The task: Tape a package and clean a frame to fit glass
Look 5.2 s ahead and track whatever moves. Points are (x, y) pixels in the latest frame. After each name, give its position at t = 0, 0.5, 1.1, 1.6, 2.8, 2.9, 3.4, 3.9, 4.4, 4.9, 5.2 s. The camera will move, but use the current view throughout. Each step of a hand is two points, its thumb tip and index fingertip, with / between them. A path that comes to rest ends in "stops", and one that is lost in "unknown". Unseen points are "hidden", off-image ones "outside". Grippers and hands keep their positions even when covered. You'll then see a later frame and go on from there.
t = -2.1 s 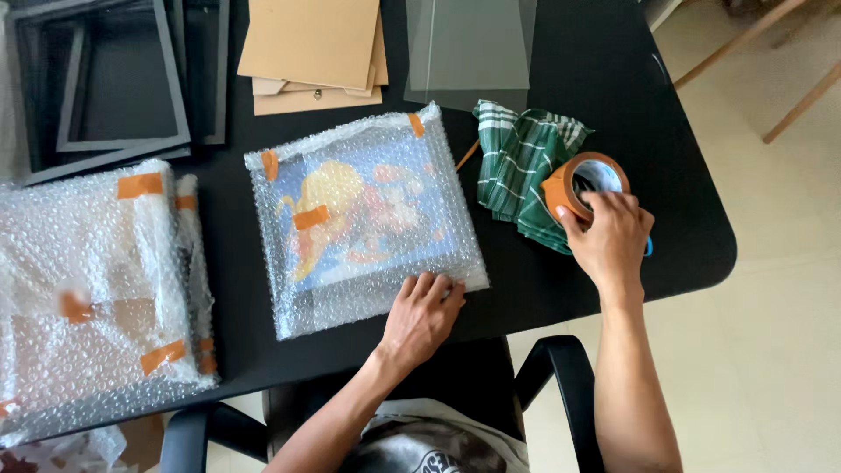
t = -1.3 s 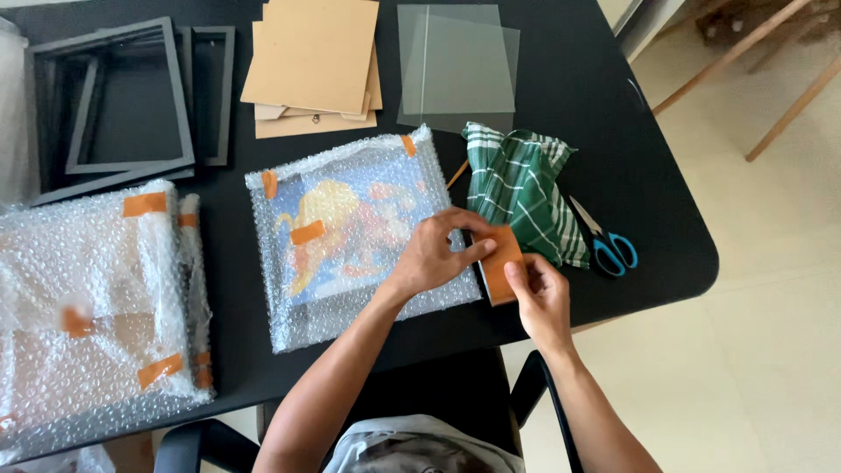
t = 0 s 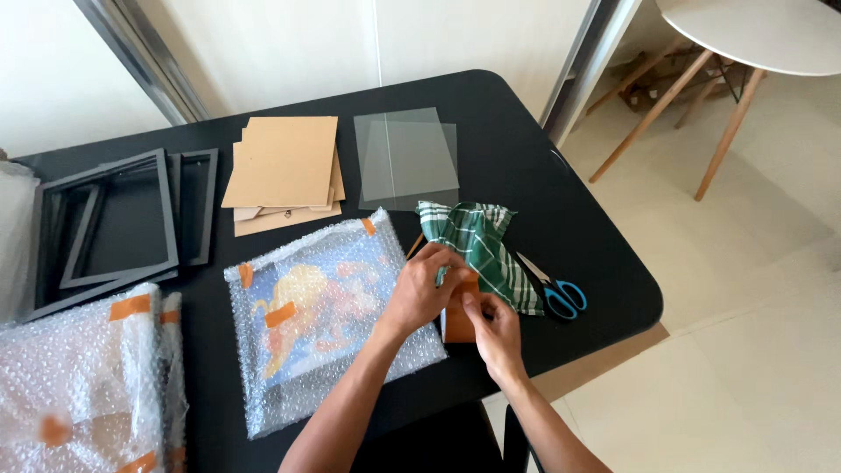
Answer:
blue-handled scissors: (552, 286) (554, 288) (559, 300) (530, 282) (511, 276) (509, 274) (504, 273) (559, 273) (564, 278) stops
small orange tape strip: hidden hidden hidden hidden hidden hidden (465, 260) (471, 243) stops
left hand: (469, 271)/(466, 270) (472, 315)/(472, 262) (471, 314)/(475, 262) (473, 316)/(473, 263) (472, 312)/(477, 261) (471, 313)/(475, 261) (475, 315)/(483, 254) (481, 295)/(479, 244) (472, 282)/(475, 243) stops
right hand: (464, 297)/(464, 305) (554, 308)/(563, 298) (556, 325)/(550, 278) (524, 312)/(515, 273) (507, 305)/(500, 268) (502, 304)/(497, 269) (504, 305)/(498, 268) (572, 292)/(569, 278) (492, 283)/(490, 275) (487, 282)/(487, 273) (471, 327)/(491, 264)

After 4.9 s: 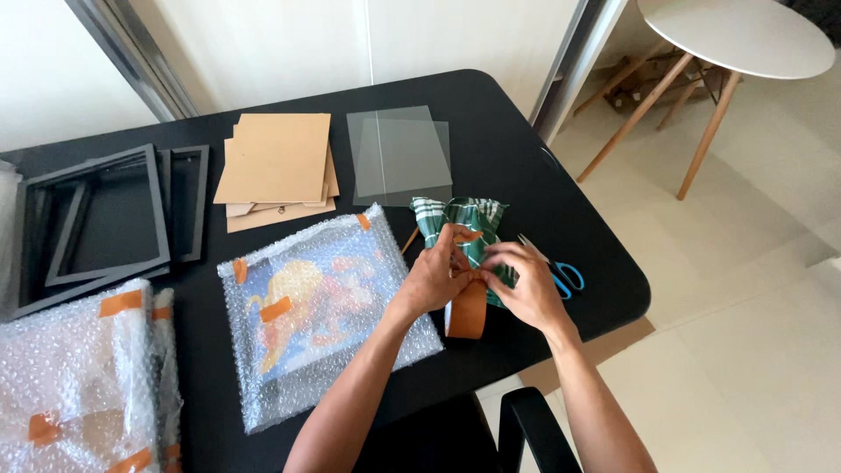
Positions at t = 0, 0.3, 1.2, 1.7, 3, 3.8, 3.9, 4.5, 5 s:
orange tape roll: (467, 306) (467, 307) (507, 245) stops
small orange tape strip: (468, 236) (463, 236) (415, 303) (436, 291) (415, 295) (410, 312) (412, 318) (412, 327) (412, 325)
left hand: (469, 278)/(472, 238) (471, 279)/(470, 234) (395, 344)/(411, 301) (401, 355)/(399, 350) (405, 333)/(404, 330) stops
right hand: (482, 275)/(482, 266) (467, 319)/(485, 258) (416, 310)/(424, 305) (427, 335)/(439, 293) (415, 331)/(410, 295) (420, 317)/(421, 308) (419, 321)/(417, 313) (415, 334)/(413, 317) (407, 319)/(410, 310)

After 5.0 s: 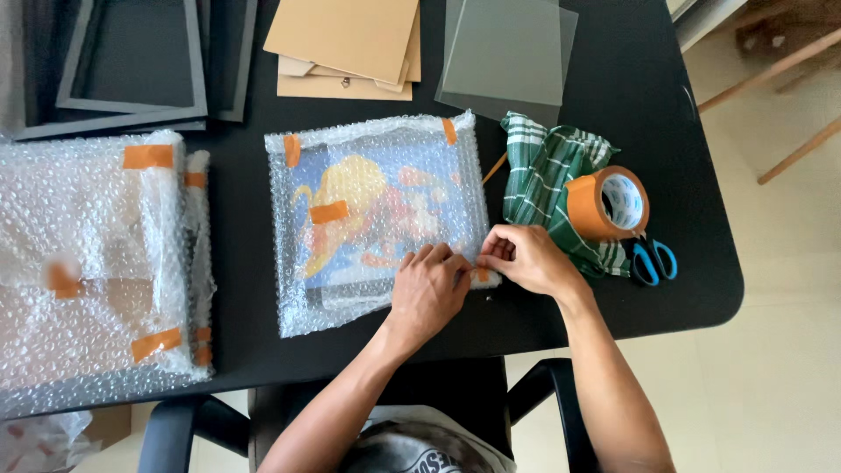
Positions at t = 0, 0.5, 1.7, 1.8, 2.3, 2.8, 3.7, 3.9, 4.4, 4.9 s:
orange tape roll: (607, 204) (607, 204) (611, 199) (607, 202) (585, 213) (545, 244) (548, 250) stops
blue-handled scissors: (649, 255) (649, 255) (649, 255) (649, 255) (649, 255) (649, 255) (655, 243) (650, 239) (666, 273) (651, 277)
left hand: (468, 274)/(463, 274) (466, 276)/(474, 264) (492, 305)/(483, 260) (496, 311)/(486, 260) (616, 224)/(617, 183) (597, 220)/(596, 217) (610, 257)/(594, 220) (603, 275)/(593, 221) (599, 293)/(586, 221) (599, 298)/(589, 225)
right hand: (478, 265)/(483, 256) (476, 251)/(488, 234) (579, 219)/(586, 215) (591, 223)/(623, 200) (605, 248)/(621, 234) (574, 252)/(575, 259) (668, 260)/(682, 251) (651, 267)/(669, 251) (672, 307)/(686, 256) (633, 318)/(643, 260)

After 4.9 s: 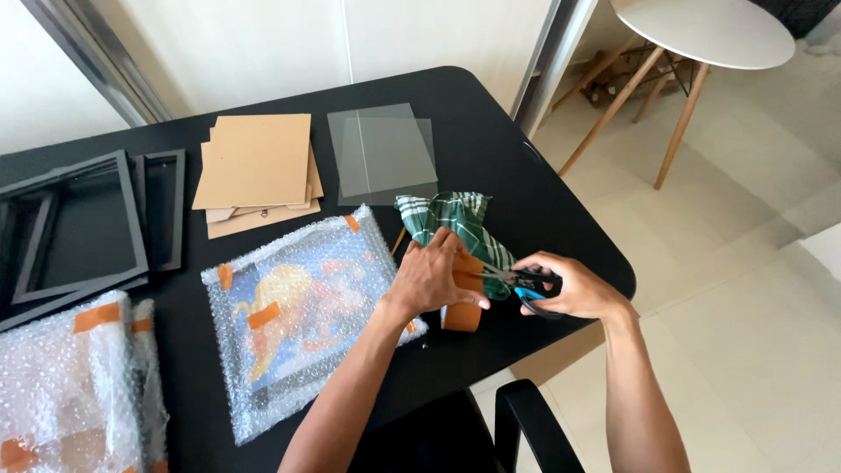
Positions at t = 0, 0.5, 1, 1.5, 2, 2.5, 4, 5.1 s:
bubble-wrapped colorful picture: (310, 321) (310, 321) (310, 321) (310, 321) (310, 321) (310, 321) (310, 321) (309, 304)
orange tape roll: (463, 297) (462, 297) (461, 298) (461, 302) (462, 301) (463, 303) (495, 246) (495, 246)
blue-handled scissors: (520, 281) (509, 272) (522, 270) (537, 269) (546, 277) stops
small orange tape strip: hidden hidden (473, 249) (469, 244) (467, 243) (469, 245) (347, 312) (268, 365)
left hand: (486, 311)/(461, 259) (487, 311)/(464, 257) (487, 298)/(465, 247) (463, 275)/(460, 247) (462, 275)/(458, 249) (464, 277)/(459, 249) (338, 342)/(326, 288) (240, 410)/(251, 399)
right hand: (517, 316)/(510, 271) (508, 298)/(502, 266) (519, 302)/(512, 260) (541, 282)/(542, 268) (489, 282)/(488, 276) (482, 276)/(480, 269) (340, 313)/(348, 312) (282, 398)/(255, 366)

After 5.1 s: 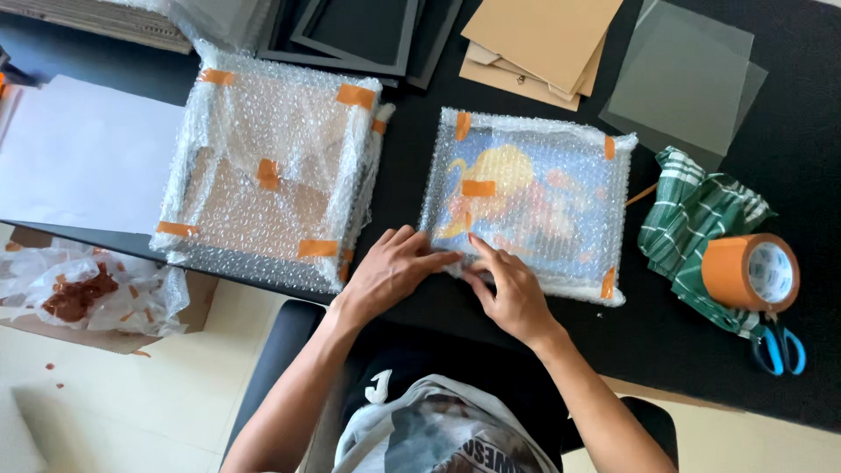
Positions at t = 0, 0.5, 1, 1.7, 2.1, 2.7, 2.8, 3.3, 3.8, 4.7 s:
small orange tape strip: (470, 238) (471, 237) (462, 228) (448, 248) (442, 247) (438, 249) (438, 247) (440, 236) (333, 250) (333, 250)
left hand: (443, 265)/(451, 261) (448, 261)/(442, 257) (432, 253)/(424, 251) (430, 252)/(423, 248) (427, 251)/(423, 249) (431, 252)/(425, 242) (432, 251)/(428, 245) (443, 258)/(436, 247) (439, 227)/(423, 196) (442, 228)/(430, 221)
right hand: (468, 275)/(469, 234) (453, 268)/(471, 231) (450, 256)/(463, 228) (433, 266)/(442, 253) (432, 266)/(442, 244) (431, 239)/(440, 235) (435, 237)/(460, 197) (447, 218)/(453, 202) (619, 270)/(638, 255) (651, 238)/(646, 225)

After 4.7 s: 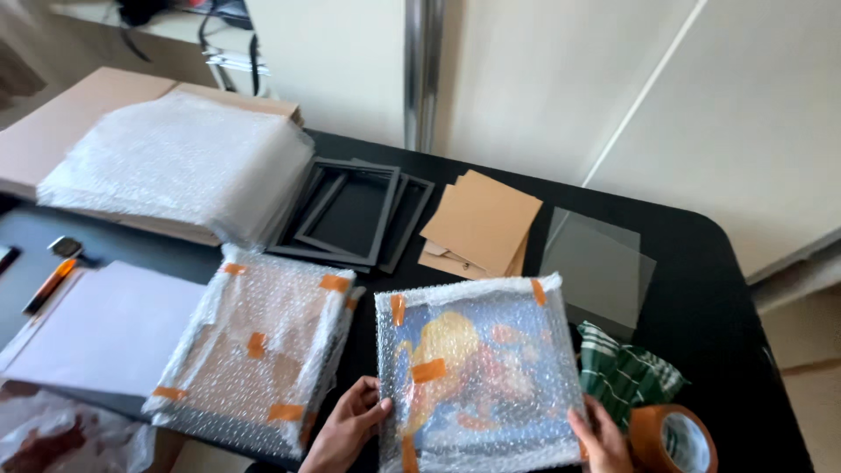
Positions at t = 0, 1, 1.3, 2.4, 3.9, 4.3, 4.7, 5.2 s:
bubble-wrapped colorful picture: (478, 376) (267, 345) (268, 343) (269, 341) (261, 344) stops
left hand: (390, 401)/(381, 394) (238, 433)/(227, 458) (240, 433)/(229, 452) (270, 415)/(271, 419) (473, 338)/(476, 308) (474, 329)/(475, 301) (471, 337)/(471, 305) (471, 338)/(467, 308)
right hand: (573, 409)/(573, 395) (317, 280)/(313, 273) (319, 275)/(318, 266) (389, 334)/(401, 342) (476, 343)/(479, 316) (476, 337)/(480, 311) (472, 357)/(479, 328) (469, 366)/(477, 337)

